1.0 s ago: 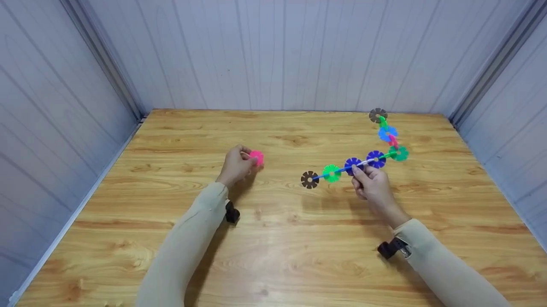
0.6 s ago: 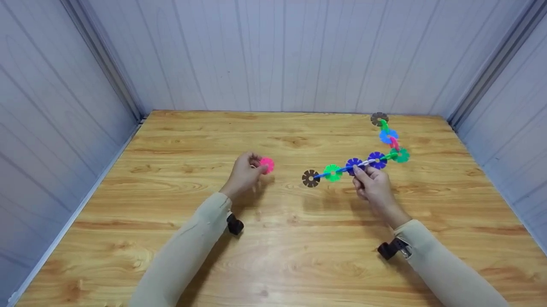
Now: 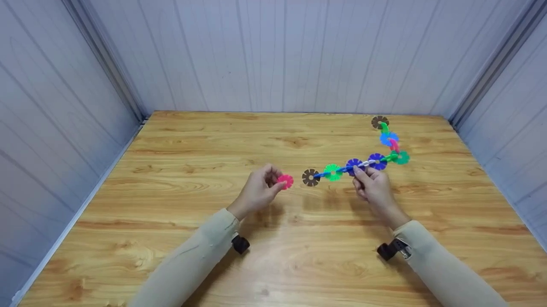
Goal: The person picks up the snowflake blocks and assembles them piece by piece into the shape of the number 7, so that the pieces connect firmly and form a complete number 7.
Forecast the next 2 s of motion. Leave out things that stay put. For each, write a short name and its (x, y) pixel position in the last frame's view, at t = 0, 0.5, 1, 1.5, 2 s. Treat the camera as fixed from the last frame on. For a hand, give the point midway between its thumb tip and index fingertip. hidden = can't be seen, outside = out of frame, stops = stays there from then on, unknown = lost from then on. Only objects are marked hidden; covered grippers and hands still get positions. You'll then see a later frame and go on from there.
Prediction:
pink snowflake block: (285, 182) (295, 185) (300, 187) (300, 194) (310, 204)
left hand: (282, 180) (290, 187) (293, 188) (296, 194) (305, 202)

